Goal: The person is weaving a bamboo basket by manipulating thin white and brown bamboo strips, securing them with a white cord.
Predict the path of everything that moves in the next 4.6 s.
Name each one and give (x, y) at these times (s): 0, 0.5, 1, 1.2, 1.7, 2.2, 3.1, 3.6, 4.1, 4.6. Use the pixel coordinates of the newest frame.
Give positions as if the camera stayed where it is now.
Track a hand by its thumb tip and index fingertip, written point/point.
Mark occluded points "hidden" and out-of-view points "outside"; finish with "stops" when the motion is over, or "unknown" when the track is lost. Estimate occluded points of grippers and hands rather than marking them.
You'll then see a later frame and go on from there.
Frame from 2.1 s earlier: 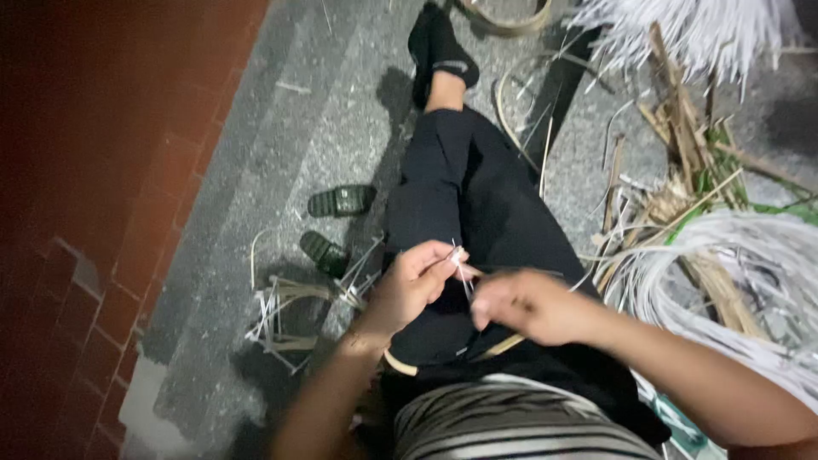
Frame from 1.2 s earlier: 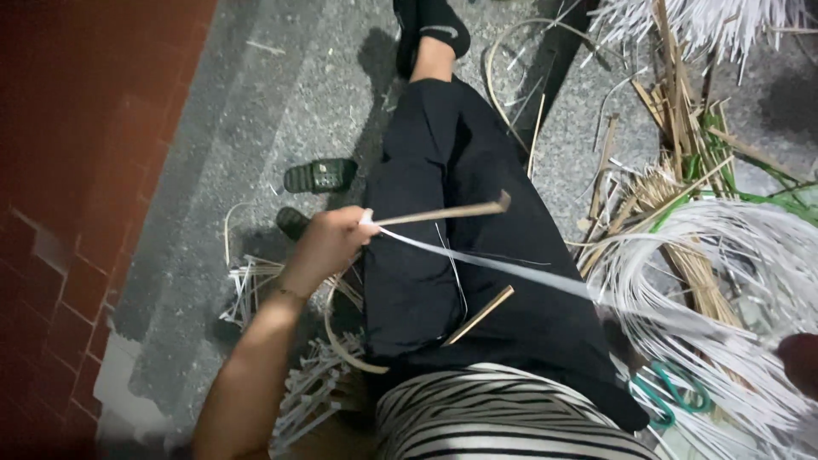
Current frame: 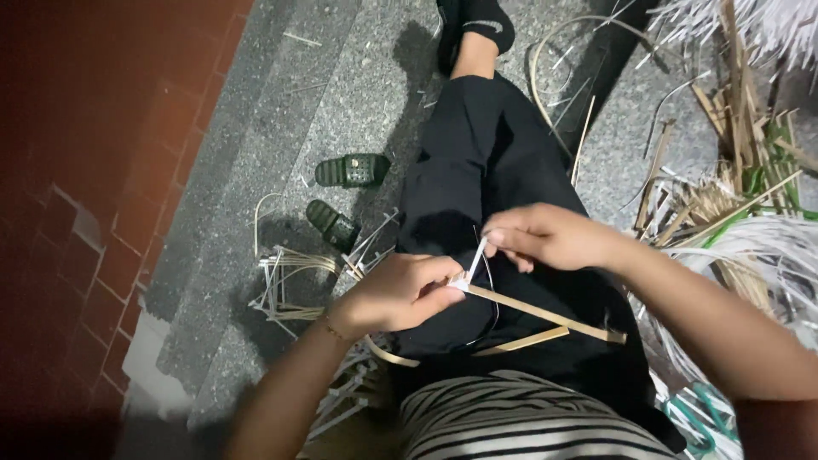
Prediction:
bent bamboo strip frame: (486, 294) (491, 301) (493, 302) (486, 292) (492, 294) (475, 262) (506, 334) (494, 317) (493, 291) (490, 289)
white binding strip: (477, 259) (466, 287) (476, 268) (492, 264) (475, 309) (458, 283) (598, 258) (476, 310) (479, 321) (477, 327)
left hand: (459, 293)/(458, 284) (467, 297)/(463, 293) (467, 300)/(457, 298) (459, 289)/(466, 285) (466, 286)/(455, 290) (445, 264)/(461, 249) (493, 328)/(492, 319) (474, 307)/(468, 303) (474, 292)/(468, 288) (464, 292)/(475, 275)
right hand: (492, 238)/(491, 254) (478, 273)/(477, 286) (485, 257)/(477, 254) (547, 264)/(511, 243) (481, 331)/(469, 341) (491, 325)/(473, 312) (500, 295)/(489, 305) (479, 306)/(474, 315) (492, 365)/(480, 366) (485, 376)/(487, 398)

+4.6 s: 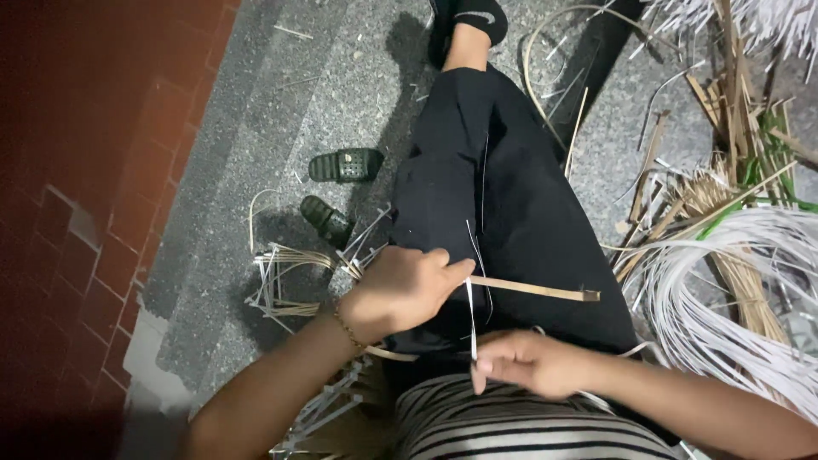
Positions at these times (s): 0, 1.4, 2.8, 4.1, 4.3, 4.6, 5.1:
bent bamboo strip frame: (483, 281) (477, 303) (477, 302) (482, 308) (476, 302) (483, 317) (482, 317)
white binding strip: (472, 319) (466, 267) (457, 298) (468, 318) (477, 272) (470, 311) (476, 272)
left hand: (456, 286)/(468, 268) (458, 314)/(451, 307) (461, 308)/(451, 303) (466, 308)/(453, 309) (464, 308)/(449, 305) (468, 325)/(459, 318) (466, 318)/(454, 315)
right hand: (479, 369)/(483, 391) (478, 252)/(475, 266) (486, 304)/(478, 309) (477, 341)/(481, 345) (504, 249)/(501, 261) (483, 297)/(480, 300) (491, 272)/(486, 278)

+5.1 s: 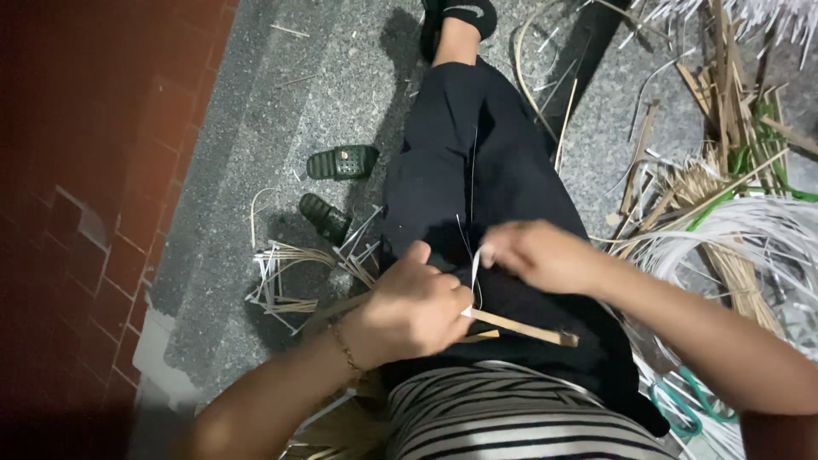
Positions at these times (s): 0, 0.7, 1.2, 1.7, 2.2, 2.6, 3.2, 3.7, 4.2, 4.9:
bent bamboo strip frame: (481, 316) (484, 307) (482, 320) (477, 309) (471, 295) (481, 316) (482, 289) (487, 309) (488, 310) (478, 295)
white binding strip: (476, 271) (491, 352) (482, 304) (481, 296) (490, 289) (480, 282) (474, 311) (478, 319) (475, 307) (474, 314)
left hand: (464, 316)/(452, 313) (460, 309)/(478, 290) (475, 338)/(469, 316) (474, 316)/(457, 308) (460, 296)/(453, 294) (467, 321)/(451, 315) (463, 293)/(454, 292) (473, 307)/(464, 305) (473, 312)/(470, 303) (469, 304)/(458, 301)
right hand: (491, 271)/(486, 277) (496, 311)/(470, 312) (488, 302)/(477, 311) (495, 293)/(513, 291) (513, 295)/(497, 295) (495, 265)/(503, 263) (499, 360)/(486, 358) (491, 354)/(476, 353) (480, 318)/(474, 331) (507, 347)/(490, 338)

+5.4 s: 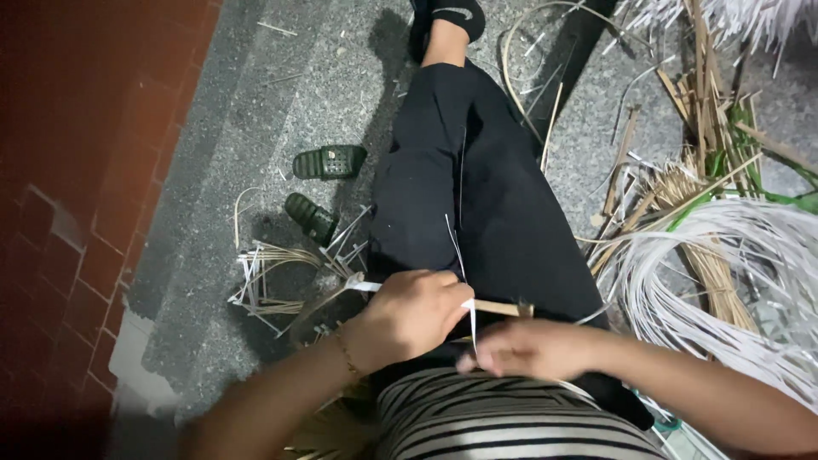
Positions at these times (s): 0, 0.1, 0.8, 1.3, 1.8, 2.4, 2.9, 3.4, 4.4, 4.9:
bent bamboo strip frame: (481, 305) (481, 317) (477, 304) (478, 302) (480, 307) (461, 289) (468, 289) (464, 291) (390, 282) (386, 279)
white binding strip: (473, 323) (473, 314) (473, 325) (476, 326) (478, 308) (496, 287) (485, 301) (484, 304) (485, 286) (512, 300)
left hand: (465, 310)/(454, 306) (472, 324)/(464, 317) (466, 306)/(459, 304) (469, 306)/(467, 298) (484, 323)/(467, 312) (461, 293)/(476, 284) (469, 293)/(488, 277) (470, 294)/(477, 284) (482, 305)/(469, 300) (478, 302)/(466, 297)
right hand: (484, 353)/(473, 360) (480, 299)/(485, 312) (492, 363)/(480, 374) (489, 376)/(480, 384) (498, 310)/(471, 299) (516, 293)/(494, 317) (494, 321)/(479, 343) (492, 321)/(484, 343) (508, 277)/(506, 275) (514, 302)/(509, 304)

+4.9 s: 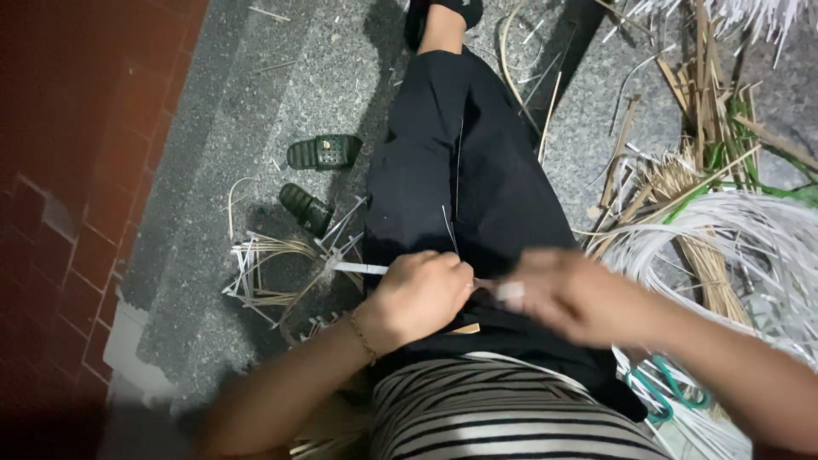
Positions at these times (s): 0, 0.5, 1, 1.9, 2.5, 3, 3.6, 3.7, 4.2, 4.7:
bent bamboo strip frame: (381, 270) (382, 270) (383, 269) (385, 256) (440, 310) (468, 275) (428, 286) (378, 287) (380, 324) (381, 256)
white binding strip: (509, 291) (482, 300) (482, 304) (492, 264) (413, 143) (445, 156) (361, 158) (352, 144) (463, 148) (482, 177)
left hand: (474, 293)/(462, 288) (476, 292)/(465, 285) (478, 293)/(476, 286) (482, 286)/(481, 277) (438, 189)/(449, 184) (446, 216)/(456, 207) (448, 232)/(449, 225) (419, 243)/(430, 241) (474, 239)/(477, 242) (495, 258)/(475, 251)
right hand: (511, 294)/(505, 296) (506, 341)/(493, 337) (501, 338)/(491, 332) (510, 260)/(506, 251) (456, 298)/(450, 275) (472, 263)/(466, 215) (479, 234)/(466, 214) (462, 245)/(449, 221) (495, 234)/(478, 217) (483, 203)/(488, 215)

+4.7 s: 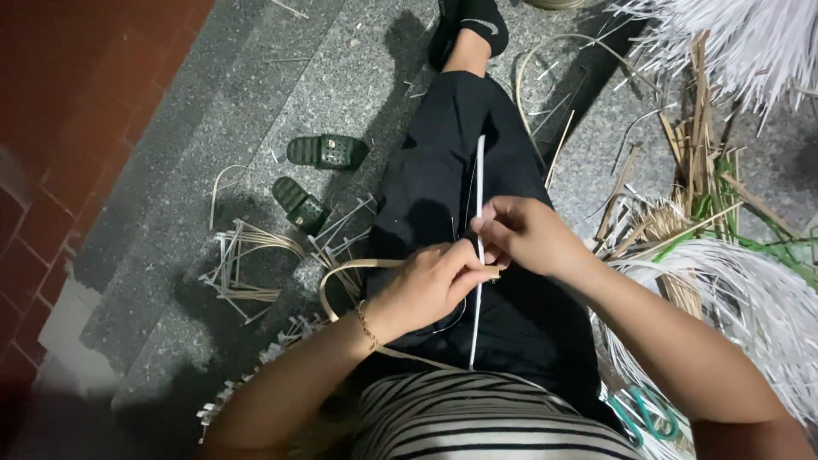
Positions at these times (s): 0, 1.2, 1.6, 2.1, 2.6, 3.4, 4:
white binding strip: (481, 198) (475, 334) (474, 239) (494, 288) (510, 291) (512, 250) (492, 303)
left hand: (490, 276)/(470, 268) (474, 281)/(475, 266) (488, 276)/(494, 271) (487, 266)/(486, 259) (491, 275)/(479, 265) (494, 281)/(487, 274) (491, 287)/(482, 276)
right hand: (479, 224)/(481, 236) (496, 335)/(480, 314) (502, 266)/(491, 296) (515, 324)/(514, 317) (518, 299)/(502, 268) (516, 266)/(518, 273) (519, 321)/(500, 305)

